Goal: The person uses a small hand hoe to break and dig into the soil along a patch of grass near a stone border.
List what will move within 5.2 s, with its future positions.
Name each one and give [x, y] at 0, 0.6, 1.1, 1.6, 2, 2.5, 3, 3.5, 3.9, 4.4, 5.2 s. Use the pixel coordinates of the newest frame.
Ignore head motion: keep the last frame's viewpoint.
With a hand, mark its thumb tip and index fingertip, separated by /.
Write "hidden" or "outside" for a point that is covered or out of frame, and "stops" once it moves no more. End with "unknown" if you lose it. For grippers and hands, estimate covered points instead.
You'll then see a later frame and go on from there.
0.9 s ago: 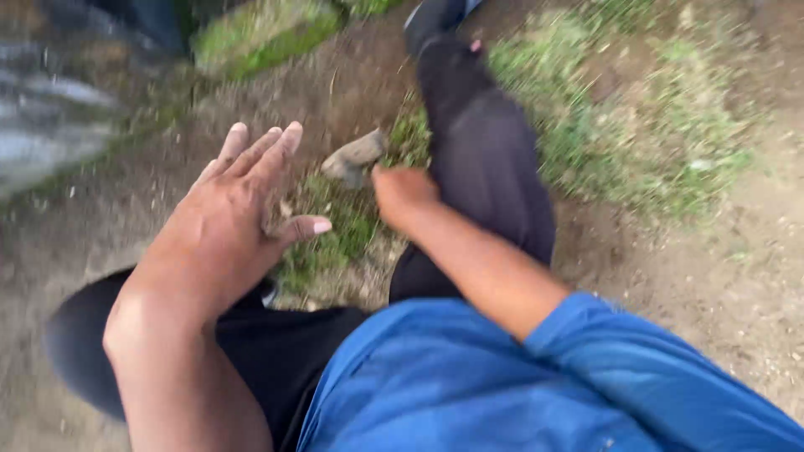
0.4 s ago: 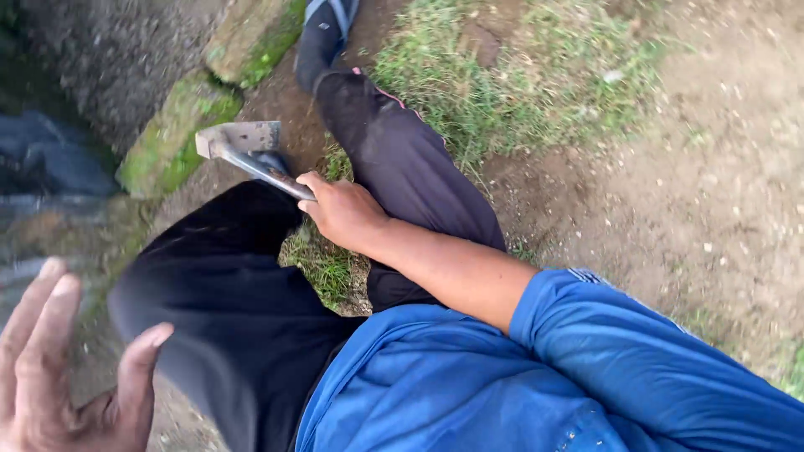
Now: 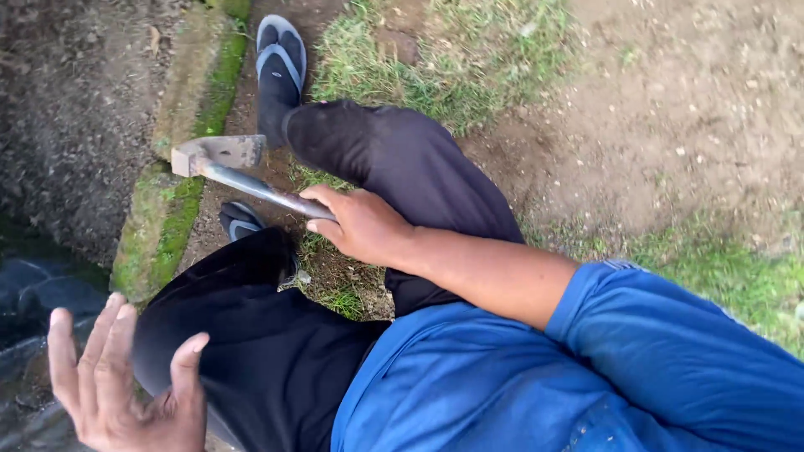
small metal hand hoe: [236, 177] [238, 167] [347, 151] [373, 112] [376, 39] [468, 44] [552, 46] [528, 71] [613, 28] [495, 117] [497, 152]
left hand: [207, 333]/[135, 316] [141, 340]/[79, 336] [222, 310]/[206, 298] [171, 383]/[137, 379] [216, 302]/[166, 280] [202, 219]/[116, 163] [351, 109]/outside [432, 135]/[445, 43] [505, 74]/outside [488, 78]/outside [468, 131]/[501, 27]
right hand: [311, 228]/[306, 195] [315, 189]/[306, 167] [408, 156]/[395, 149] [420, 147]/[415, 131] [402, 106]/[408, 94] [465, 82]/[469, 80] [530, 100]/[520, 108] [510, 125]/[507, 141] [588, 80]/[599, 84] [508, 171]/[516, 152] [510, 194]/[520, 186]

